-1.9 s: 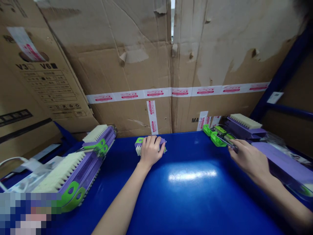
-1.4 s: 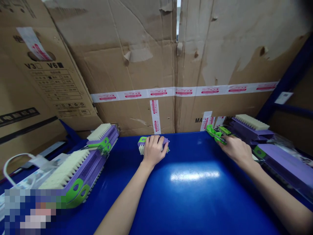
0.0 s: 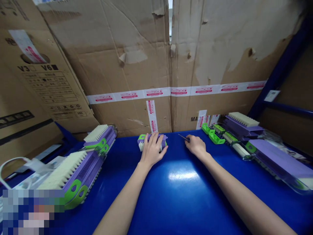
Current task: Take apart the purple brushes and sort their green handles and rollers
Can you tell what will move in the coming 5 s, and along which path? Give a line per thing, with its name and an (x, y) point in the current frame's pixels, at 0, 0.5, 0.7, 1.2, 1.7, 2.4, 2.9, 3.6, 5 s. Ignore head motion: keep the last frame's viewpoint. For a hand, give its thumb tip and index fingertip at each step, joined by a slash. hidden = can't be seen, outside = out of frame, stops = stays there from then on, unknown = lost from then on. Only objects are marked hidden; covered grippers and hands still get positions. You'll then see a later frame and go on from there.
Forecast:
purple brush body with white bristles: (154, 142) (156, 141) (159, 141) (163, 143) stops
green U-shaped brush handle: (142, 138) (143, 137) (147, 138) (152, 141) (154, 145) hidden hidden hidden hidden
left hand: (167, 145)/(163, 136) (167, 146)/(164, 135) (170, 148)/(168, 137) (158, 141)/(154, 132) (162, 146)/(155, 139) (164, 149)/(162, 137) (162, 150)/(162, 136) (160, 148)/(163, 133) (162, 147)/(160, 132)
right hand: (187, 141)/(187, 139) (183, 140)/(182, 135) (177, 142)/(174, 130) (174, 145)/(171, 131) (177, 143)/(171, 135) (174, 148)/(171, 132) (176, 145)/(168, 134) (176, 144)/(165, 135) (175, 146)/(168, 136)

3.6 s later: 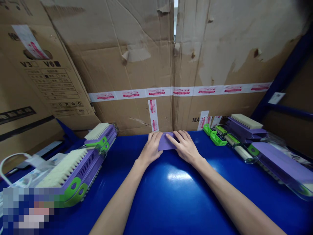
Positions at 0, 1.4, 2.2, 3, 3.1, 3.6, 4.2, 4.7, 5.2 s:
purple brush body with white bristles: (166, 141) (167, 142) (167, 140) (169, 141) (170, 141) (172, 140) (178, 136) (171, 140) (169, 142)
green U-shaped brush handle: hidden hidden hidden (151, 139) (151, 140) (156, 144) (152, 144) stops
small flat green plastic plate: hidden hidden hidden hidden hidden hidden (160, 135) (158, 143) (172, 138)
left hand: (161, 148)/(165, 133) (163, 147)/(162, 131) (163, 145)/(157, 129) (159, 146)/(150, 131) (158, 147)/(149, 132) (163, 146)/(163, 144) (141, 130)/(142, 133) (142, 131)/(140, 132) (151, 133)/(147, 134)
right hand: (178, 144)/(167, 134) (176, 146)/(170, 136) (175, 146)/(168, 134) (182, 144)/(172, 133) (182, 145)/(172, 133) (182, 145)/(176, 130) (185, 142)/(184, 126) (172, 146)/(179, 129) (175, 141)/(176, 133)

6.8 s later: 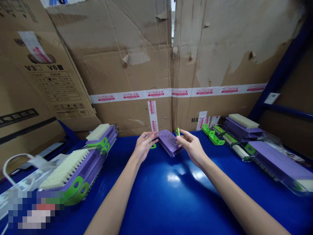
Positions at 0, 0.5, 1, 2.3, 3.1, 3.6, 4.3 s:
small flat green plastic plate: (178, 133) (174, 136) (189, 129) (237, 146) (241, 150) stops
thin metal coil spring: (167, 136) (163, 138) (151, 137) (152, 136) (191, 162) (193, 157) (235, 154)
left hand: (155, 135)/(152, 133) (153, 132)/(149, 136) (147, 133)/(146, 138) (148, 133)/(146, 138) (184, 151)/(178, 156) (183, 148)/(179, 153) (153, 132)/(152, 139)
right hand: (176, 137)/(177, 130) (175, 143)/(173, 131) (189, 135)/(187, 128) (236, 147)/(240, 155) (199, 169)/(197, 159) (207, 172)/(204, 160) (240, 164)/(241, 159)

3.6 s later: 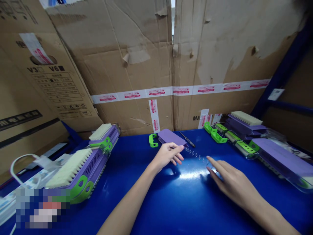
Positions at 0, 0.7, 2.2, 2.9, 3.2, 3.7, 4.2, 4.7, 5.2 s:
green U-shaped brush handle: (153, 140) (153, 140) (153, 141) (162, 134) (177, 136) (194, 143) (229, 153) (227, 148) (225, 145)
thin metal coil spring: (196, 155) (238, 151) (239, 154) (248, 162) stops
left hand: (185, 146)/(181, 152) (155, 131)/(154, 137) (155, 146)/(152, 136) (170, 144)/(164, 144) (186, 157)/(180, 139) (191, 163)/(186, 147) (178, 151)/(175, 139) (179, 152)/(178, 145) (179, 152)/(176, 144)
right hand: (210, 169)/(207, 158) (244, 162)/(244, 156) (245, 160)/(250, 159) (195, 155)/(193, 144) (176, 145)/(180, 133) (192, 145)/(191, 139) (227, 156)/(228, 152) (228, 151)/(230, 153) (224, 147)/(227, 148)

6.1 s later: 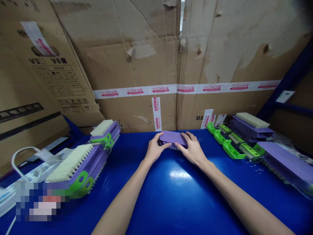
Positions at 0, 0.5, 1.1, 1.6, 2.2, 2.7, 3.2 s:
purple brush body with white bristles: (173, 139) (176, 139) (170, 138) (171, 142) (171, 143) (171, 143) (168, 143)
left hand: (171, 144)/(165, 133) (166, 136)/(156, 127) (161, 132)/(161, 134) (162, 133)/(166, 138) (163, 140)/(162, 146) (162, 138)/(163, 145) (159, 132)/(164, 134)
right hand: (176, 144)/(180, 133) (180, 139)/(183, 133) (186, 135)/(181, 135) (186, 136)/(180, 139) (185, 140)/(180, 143) (182, 141)/(183, 138) (179, 150)/(175, 136)

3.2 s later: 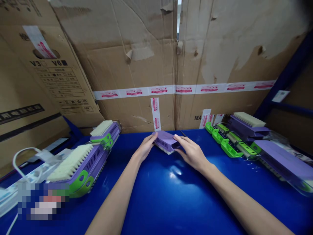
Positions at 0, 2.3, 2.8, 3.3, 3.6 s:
purple brush body with white bristles: (167, 142) (168, 144) (167, 143) (161, 142) (152, 143)
purple brush with clear end cap: (287, 163) hidden hidden (227, 162) (187, 163)
left hand: (157, 132)/(163, 133) (160, 136)/(158, 136) (160, 136)/(159, 136) (153, 134)/(153, 135) (143, 132)/(143, 135)

